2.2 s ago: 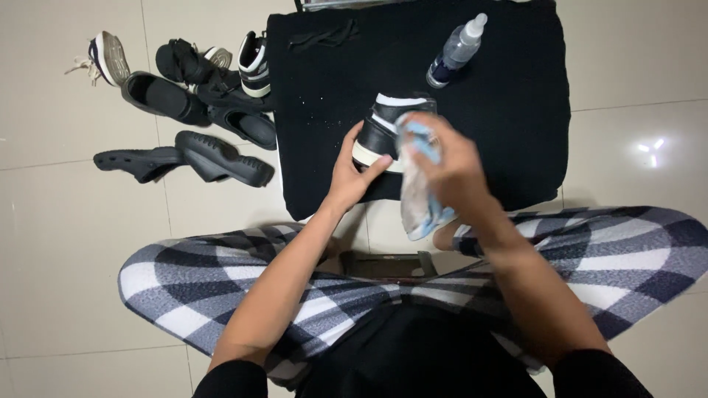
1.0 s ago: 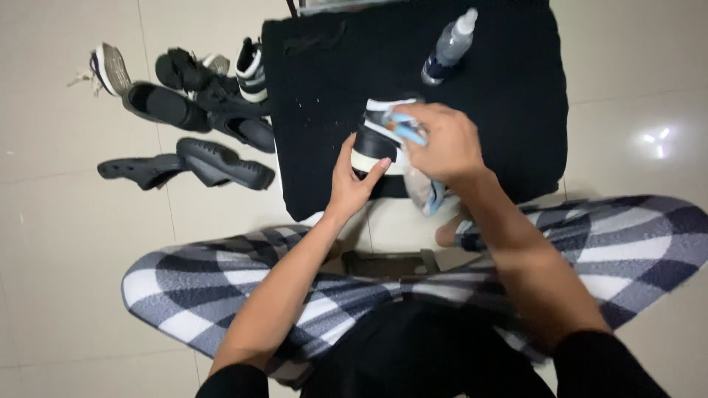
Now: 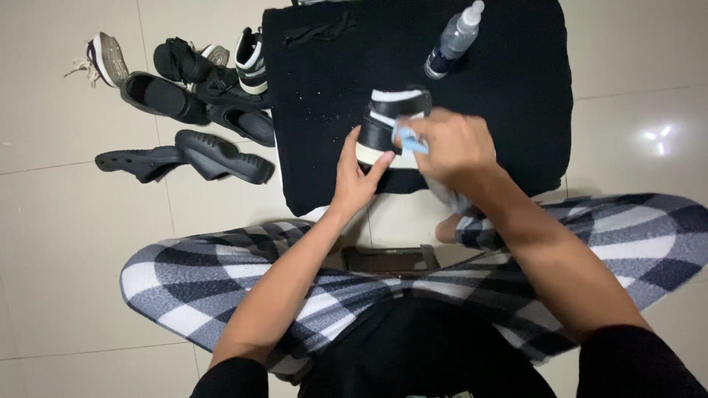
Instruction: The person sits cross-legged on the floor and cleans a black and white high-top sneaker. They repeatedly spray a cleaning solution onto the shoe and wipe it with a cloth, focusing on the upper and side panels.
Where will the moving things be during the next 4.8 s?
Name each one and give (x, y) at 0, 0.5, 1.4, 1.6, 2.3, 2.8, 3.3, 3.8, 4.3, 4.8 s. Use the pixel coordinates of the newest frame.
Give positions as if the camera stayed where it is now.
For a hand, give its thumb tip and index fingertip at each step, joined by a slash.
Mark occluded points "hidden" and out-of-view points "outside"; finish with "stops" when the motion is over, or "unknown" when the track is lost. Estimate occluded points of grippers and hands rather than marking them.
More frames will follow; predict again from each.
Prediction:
black and white high-top sneaker: (400, 133) (402, 131) (398, 130) (401, 128) (398, 129) (401, 136) (399, 140) (398, 148) stops
stained white and blue cloth: (429, 164) (439, 171) (408, 137) (439, 162) (440, 159) (439, 151) (485, 132) (511, 138) (551, 145) (551, 157)
left hand: (391, 155)/(365, 125) (393, 155)/(370, 126) (392, 152)/(365, 123) (396, 150)/(369, 121) (383, 147)/(361, 124) (387, 155)/(363, 127) (376, 155)/(357, 132) (385, 154)/(365, 133) (375, 143)/(362, 134) (375, 144)/(362, 134)
right hand: (407, 141)/(400, 122) (419, 145)/(408, 133) (405, 116)/(384, 94) (428, 141)/(405, 129) (421, 133)/(402, 112) (421, 116)/(399, 92) (470, 109)/(472, 97) (498, 109)/(483, 93) (539, 91)/(488, 99) (493, 98)/(447, 116)

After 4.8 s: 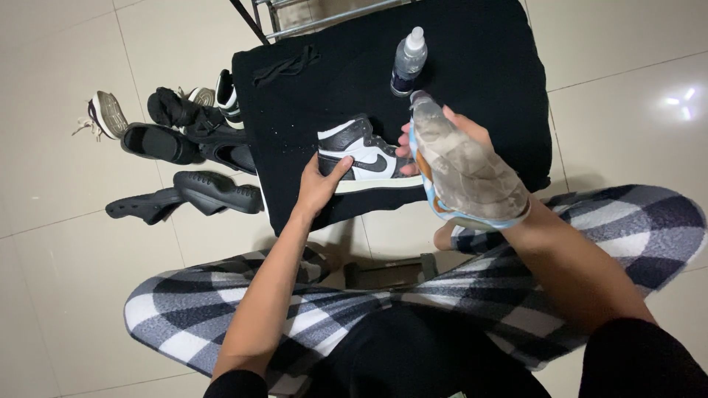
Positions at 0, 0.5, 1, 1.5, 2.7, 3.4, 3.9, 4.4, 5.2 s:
stained white and blue cloth: (465, 166) (503, 128) (474, 141) (468, 145) stops
clear spray bottle: (408, 63) (408, 63) (408, 63) (408, 65) (406, 189) (409, 185) (408, 184) (407, 181) (418, 188)
left hand: (350, 159)/(341, 151) (339, 151)/(337, 145) (327, 146)/(335, 148) (323, 141)/(338, 147) (344, 137)/(327, 141) (346, 140)/(334, 143) (343, 139)/(332, 143) (321, 139)/(336, 148) (313, 138)/(332, 139)
right hand: (445, 104)/(405, 126) (495, 66)/(488, 79) (464, 89)/(462, 82) (425, 35)/(411, 35) (415, 115)/(391, 170) (384, 131)/(387, 170) (388, 126)/(387, 166) (397, 119)/(388, 160) (391, 130)/(396, 170)

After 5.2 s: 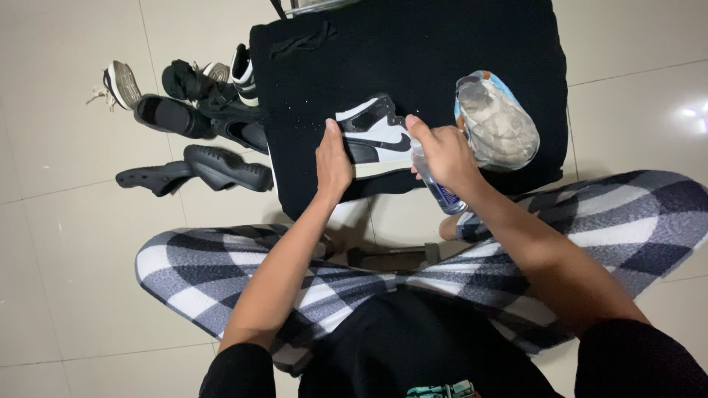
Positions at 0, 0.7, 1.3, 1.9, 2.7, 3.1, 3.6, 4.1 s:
stained white and blue cloth: (497, 122) (497, 122) (497, 122) (497, 122) (497, 122) (501, 136) (413, 119) (375, 161)
clear spray bottle: (435, 177) (437, 181) (435, 181) (443, 166) (442, 59) (431, 54) stops
left hand: (329, 121)/(347, 124) (327, 117)/(349, 125) (326, 115)/(350, 124) (324, 117)/(352, 127) (337, 122)/(354, 128) (332, 119)/(355, 122) (344, 122)/(364, 127) (344, 117)/(361, 128)
right hand: (411, 117)/(412, 159) (405, 129)/(414, 168) (405, 129)/(412, 169) (413, 140)/(413, 130) (432, 75)/(460, 26) (467, 126)/(486, 95) (407, 145)/(406, 90) (384, 139)/(370, 103)

